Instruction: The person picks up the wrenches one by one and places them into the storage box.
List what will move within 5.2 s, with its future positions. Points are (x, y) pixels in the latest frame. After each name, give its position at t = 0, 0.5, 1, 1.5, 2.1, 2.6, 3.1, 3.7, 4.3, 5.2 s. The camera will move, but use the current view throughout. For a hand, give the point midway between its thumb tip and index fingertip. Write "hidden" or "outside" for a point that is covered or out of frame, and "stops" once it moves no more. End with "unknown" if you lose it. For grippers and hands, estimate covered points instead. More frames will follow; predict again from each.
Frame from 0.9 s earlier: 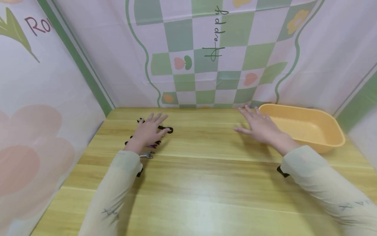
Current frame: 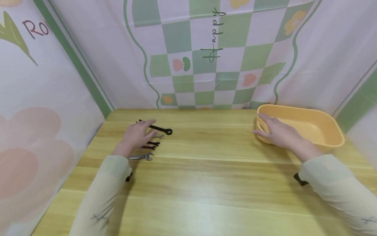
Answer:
orange plastic storage box: (300, 128) (300, 128) (300, 128) (300, 129) (298, 129) (297, 130) (294, 130) (288, 131) (280, 132) (270, 133)
left hand: (164, 126) (159, 129) (156, 133) (154, 139) (154, 142) stops
right hand: (264, 122) (267, 127) (270, 131) (270, 132) (269, 133) (269, 134) (266, 135) (261, 136) (253, 139) (243, 141)

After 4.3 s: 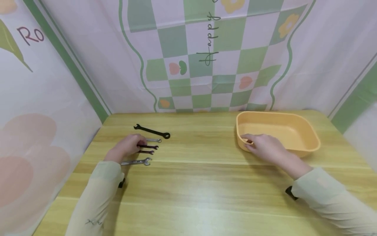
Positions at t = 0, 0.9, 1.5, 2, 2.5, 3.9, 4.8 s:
orange plastic storage box: (277, 134) (267, 135) (259, 136) (252, 136) (248, 136) (239, 138) (232, 140)
right hand: (251, 141) (240, 144) (234, 146) (227, 147) (224, 148) (216, 150) (209, 153)

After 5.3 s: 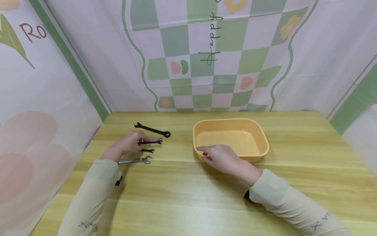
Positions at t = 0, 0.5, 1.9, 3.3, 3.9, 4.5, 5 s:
long purple wrench: (145, 142) (145, 143) (151, 139) (162, 135) (170, 133) (180, 133) (192, 134)
left hand: (153, 145) (154, 145) (159, 140) (170, 136) (178, 134) (188, 134) (199, 135)
right hand: (207, 153) (203, 155) (211, 154) (256, 142) (263, 143) unknown

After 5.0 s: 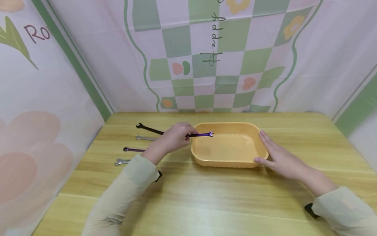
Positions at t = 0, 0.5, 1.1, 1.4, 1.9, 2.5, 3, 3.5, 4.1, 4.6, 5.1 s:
long purple wrench: (194, 135) (207, 135) (218, 138) (222, 140) (224, 145) (225, 149) (225, 153) (224, 155) stops
left hand: (201, 136) (213, 136) (224, 139) (227, 141) (231, 146) (232, 151) (233, 155) stops

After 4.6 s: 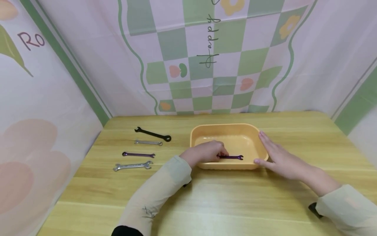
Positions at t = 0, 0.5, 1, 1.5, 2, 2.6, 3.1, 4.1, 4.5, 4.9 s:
left hand: (232, 158) (232, 158) (232, 153) (230, 149) (225, 145) (204, 140) (187, 144) (166, 157) (157, 159) (149, 158)

